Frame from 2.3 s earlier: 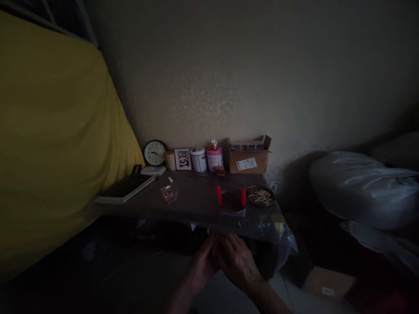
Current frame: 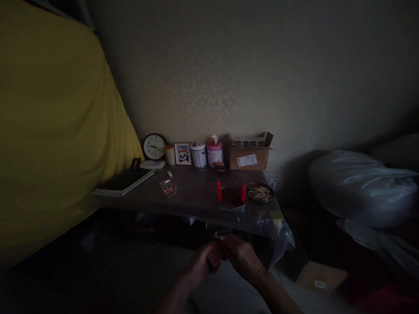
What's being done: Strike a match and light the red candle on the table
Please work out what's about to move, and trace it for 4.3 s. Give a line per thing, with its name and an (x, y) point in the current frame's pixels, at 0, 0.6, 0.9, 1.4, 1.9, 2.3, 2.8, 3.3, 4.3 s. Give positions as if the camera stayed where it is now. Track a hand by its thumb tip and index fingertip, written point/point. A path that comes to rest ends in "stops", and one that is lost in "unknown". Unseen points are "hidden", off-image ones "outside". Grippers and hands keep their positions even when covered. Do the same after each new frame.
small brown matchbox: (215, 255) (215, 257) (215, 258) (215, 257) (215, 254) (212, 249) (212, 250) (213, 250) (207, 246)
left hand: (218, 241)/(224, 248) (218, 241)/(224, 251) (217, 241)/(223, 250) (217, 240)/(225, 250) (216, 241)/(223, 238) (211, 237)/(217, 231) (210, 236)/(218, 232) (212, 236)/(219, 233) (206, 236)/(209, 239)

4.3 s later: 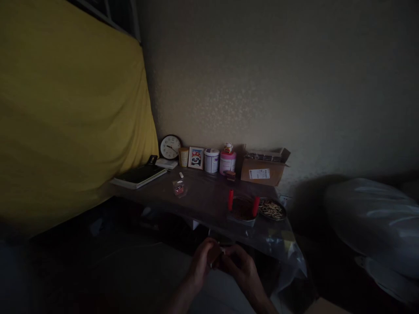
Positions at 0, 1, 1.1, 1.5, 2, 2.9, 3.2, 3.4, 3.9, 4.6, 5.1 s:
small brown matchbox: (215, 256) (223, 255) (224, 256) (223, 255) (225, 256) (226, 247) (228, 246) (229, 244) (213, 241) (206, 236) (206, 235)
wooden match: (224, 247) (232, 246) (235, 245) (244, 238) (247, 236) (253, 236) (249, 237) (252, 236) (264, 231) (261, 217) (255, 212)
left hand: (214, 244)/(217, 248) (224, 249)/(228, 245) (223, 248)/(228, 245) (225, 250)/(228, 247) (226, 251)/(229, 245) (223, 240)/(225, 237) (226, 239)/(229, 235) (225, 239)/(226, 235) (212, 233)/(214, 232) (209, 225)/(209, 224) (208, 226)/(208, 226)
right hand: (224, 255)/(224, 259) (231, 250)/(233, 253) (235, 247)/(236, 250) (242, 243)/(242, 239) (243, 242)/(243, 243) (256, 237)/(254, 238) (247, 251)/(241, 245) (254, 243)/(251, 234) (269, 236)/(266, 234) (267, 224)/(266, 225) (260, 216)/(259, 217)

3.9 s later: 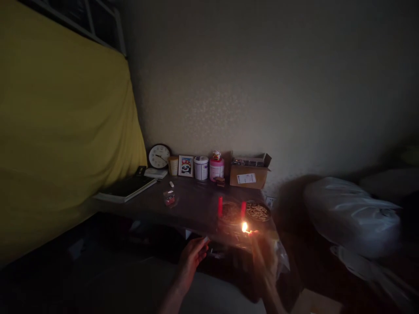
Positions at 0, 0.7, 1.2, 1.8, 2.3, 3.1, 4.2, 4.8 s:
wooden match: (249, 232) (246, 220) (241, 216) (232, 207) (228, 203) (223, 196) stops
left hand: (203, 240)/(205, 239) (200, 233)/(200, 232) stops
right hand: (253, 237)/(251, 235) (251, 226)/(250, 226) (245, 219)/(245, 219) (236, 208)/(237, 210) (232, 204)/(233, 206) (227, 198)/(227, 201) (226, 197)/(226, 200) (229, 195)/(229, 198)

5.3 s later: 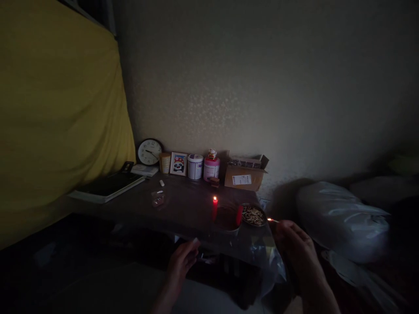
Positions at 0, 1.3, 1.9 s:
left hand: (192, 242)/(196, 241) (195, 242)/(199, 243) (198, 246)/(201, 248)
right hand: (276, 225)/(274, 230) (254, 217)/(253, 218) (242, 236)/(241, 240)

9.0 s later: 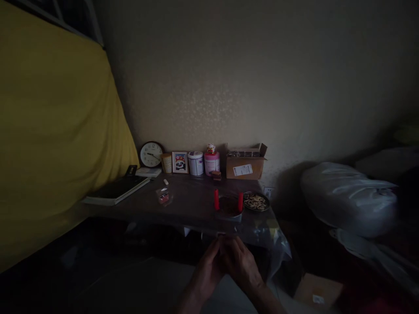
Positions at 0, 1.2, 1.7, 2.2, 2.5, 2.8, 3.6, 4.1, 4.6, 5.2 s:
small brown matchbox: (223, 249) (221, 262) (221, 263) (220, 259) (218, 255) (218, 255) (214, 255) (214, 254) (218, 255) (222, 251)
wooden match: hidden hidden hidden (230, 242) (226, 242) (224, 242) (219, 248) (213, 259) (225, 242) (235, 234)
left hand: (219, 242)/(227, 236) (220, 247)/(226, 254) unknown
right hand: (228, 251)/(221, 246) (231, 250)/(225, 253) (231, 251)/(226, 256) (237, 246)/(232, 246) (230, 244)/(228, 246) (228, 244)/(227, 246) (223, 249)/(223, 253) (215, 260)/(214, 263) (226, 246)/(227, 248) (236, 237)/(235, 232)

